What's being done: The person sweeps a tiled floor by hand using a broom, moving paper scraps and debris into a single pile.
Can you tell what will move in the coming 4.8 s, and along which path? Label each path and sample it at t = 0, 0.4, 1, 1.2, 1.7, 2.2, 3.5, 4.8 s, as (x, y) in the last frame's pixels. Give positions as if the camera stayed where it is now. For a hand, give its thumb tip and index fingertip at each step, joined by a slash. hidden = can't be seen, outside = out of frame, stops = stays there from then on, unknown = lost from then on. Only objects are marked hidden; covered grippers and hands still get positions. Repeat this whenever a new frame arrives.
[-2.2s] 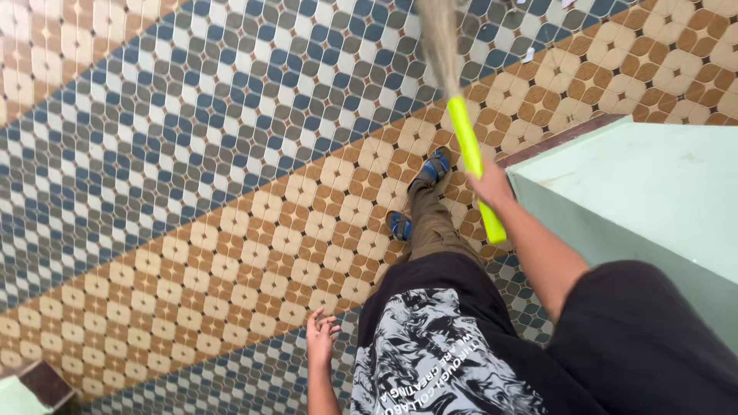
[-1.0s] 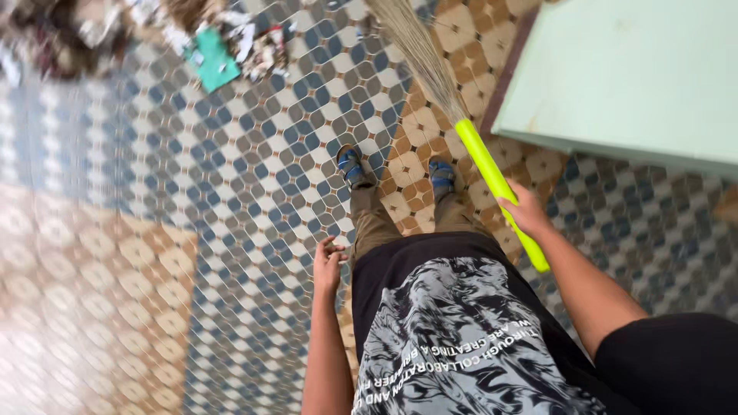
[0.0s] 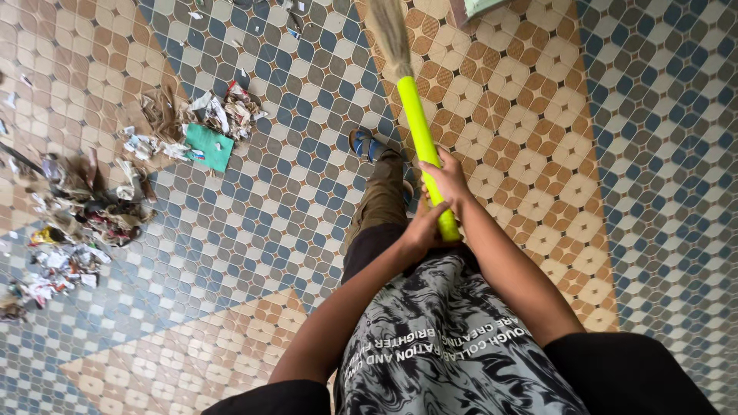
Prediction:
grass broom with neon green handle: (407, 88) (485, 175) (440, 194) (382, 150) (340, 95) (322, 127) outside outside
left hand: (447, 204)/(437, 193) (512, 313)/(511, 305) (453, 273)/(451, 272) (403, 231)/(401, 230) (373, 227)/(379, 218) (279, 182)/(277, 171) (251, 179)/(251, 174) (294, 193)/(292, 185)
right hand: (418, 164)/(421, 156) (488, 254)/(499, 233) (427, 234)/(433, 230) (375, 196)/(381, 187) (338, 173)/(355, 143) (329, 185)/(339, 165) (357, 31)/(361, 18) outside

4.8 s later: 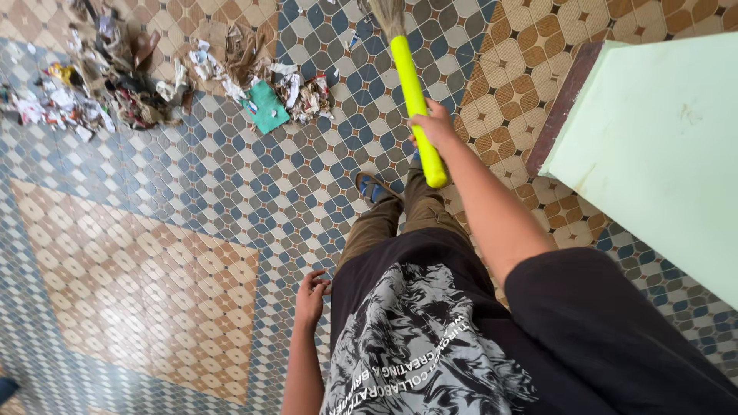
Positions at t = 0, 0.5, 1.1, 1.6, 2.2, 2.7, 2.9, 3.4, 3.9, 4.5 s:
grass broom with neon green handle: (400, 48) (466, 167) (344, 90) (312, 225) (398, 160) (399, 125) (392, 181) (380, 211) (401, 129) (420, 147)
left hand: (322, 282)/(324, 270) (331, 279)/(331, 265) (335, 300)/(333, 291) (362, 215)/(370, 210) (441, 202)/(433, 195) (455, 277)/(446, 271) (468, 280)/(457, 272) (480, 318)/(467, 311) (474, 303)/(463, 294) (475, 306)/(466, 298)
right hand: (410, 121)/(411, 106) (483, 238)/(486, 220) (373, 163)/(380, 156) (378, 240)/(373, 229) (468, 153)/(459, 146) (503, 159)/(482, 126) (500, 186)/(473, 160) (439, 210)/(429, 198) (495, 157)/(482, 141) (512, 186)/(498, 162)

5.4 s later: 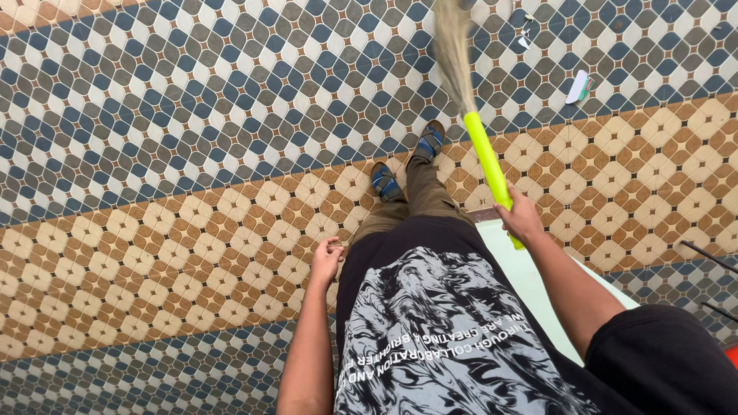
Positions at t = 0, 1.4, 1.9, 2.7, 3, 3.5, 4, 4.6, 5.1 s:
grass broom with neon green handle: (472, 118) outside (318, 32) outside outside outside outside outside outside
left hand: (339, 247)/(338, 236) (353, 136)/(352, 127) (364, 63)/(366, 75) (370, 49)/(371, 48) (295, 40)/(298, 44) (230, 112)/(232, 112) (276, 74)/(280, 67) (234, 129)/(237, 123) (287, 108)/(292, 101)
right hand: (495, 205)/(508, 180) (497, 89)/(496, 86) (358, 95)/(362, 91) (353, 49)/(376, 44) (290, 35)/(308, 33) (388, 29)/(396, 37) (377, 76)/(391, 68) (377, 8)/(383, 13) (397, 60)/(402, 59)

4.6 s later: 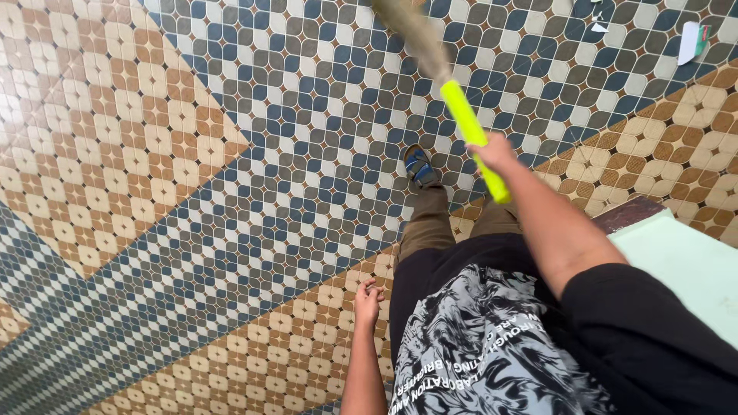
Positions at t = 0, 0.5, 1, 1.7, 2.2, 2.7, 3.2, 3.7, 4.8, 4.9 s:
grass broom with neon green handle: (449, 88) (471, 129) (525, 105) (496, 145) (442, 132) (409, 98) (441, 4) (371, 42) outside (447, 10)
left hand: (377, 286)/(375, 276) (414, 255)/(416, 247) (460, 316)/(459, 308) (472, 302)/(471, 293) (488, 308)/(483, 307) (398, 256)/(396, 247) (360, 213)/(359, 207) (393, 239)/(394, 228) (457, 203)/(453, 195) (459, 208)/(455, 195)
right hand: (467, 147)/(471, 144) (507, 194)/(507, 183) (575, 178)/(571, 168) (545, 187)/(548, 175) (496, 181)/(498, 176) (452, 137)/(463, 135) (492, 90)/(496, 90) (428, 86)/(447, 90) (544, 23)/(550, 21) (514, 46)/(526, 39)

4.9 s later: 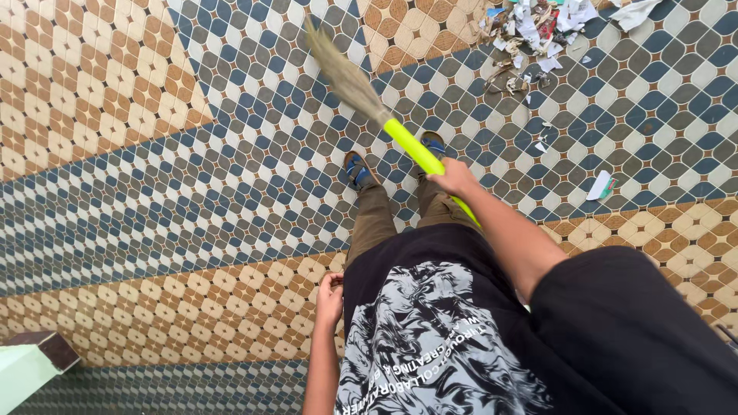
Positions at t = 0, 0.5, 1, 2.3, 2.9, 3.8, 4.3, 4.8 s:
grass broom with neon green handle: (390, 124) (484, 98) (458, 171) (392, 100) (357, 75) outside outside (187, 39)
left hand: (342, 286)/(344, 274) (350, 288)/(350, 279) (343, 277)/(347, 266) (348, 291)/(348, 280) (345, 193)/(348, 185) (378, 59)/(376, 59) (287, 66)/(286, 56) (223, 86)/(220, 84)
right hand: (427, 177)/(441, 171) (502, 157)/(516, 158) (498, 234)/(511, 223) (420, 144)/(421, 133) (397, 155)/(397, 129) (334, 68)/(342, 67) (251, 101)/(273, 72) (271, 102)/(285, 94)

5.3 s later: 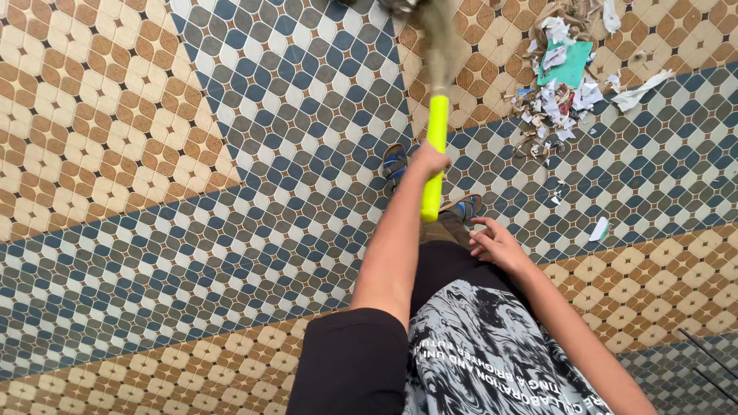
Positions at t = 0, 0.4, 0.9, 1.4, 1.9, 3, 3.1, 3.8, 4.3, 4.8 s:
grass broom with neon green handle: (438, 101) (431, 110) (288, 114) (440, 70) (462, 120) (426, 154) (459, 148) (384, 115) outside (480, 28)
pile of dark crumpled debris: (398, 7) (470, 11) (470, 11) (470, 11) (470, 11) (470, 11) (470, 11) (470, 11) outside outside
left hand: (442, 163)/(431, 148) (410, 205)/(396, 162) (324, 177)/(295, 156) (461, 140)/(439, 111) (509, 210)/(468, 178) (369, 238)/(357, 231) (370, 239)/(349, 232) (378, 244)/(343, 233) (389, 246)/(355, 241) (383, 242)/(356, 229)
right hand: (474, 232)/(472, 222) (476, 232)/(475, 225) (473, 236)/(472, 226) (495, 209)/(483, 208) (507, 232)/(487, 237) (466, 220)/(466, 213) (498, 225)/(503, 206) (449, 159)/(448, 143) (523, 65)/(522, 66) (514, 125)/(511, 121)

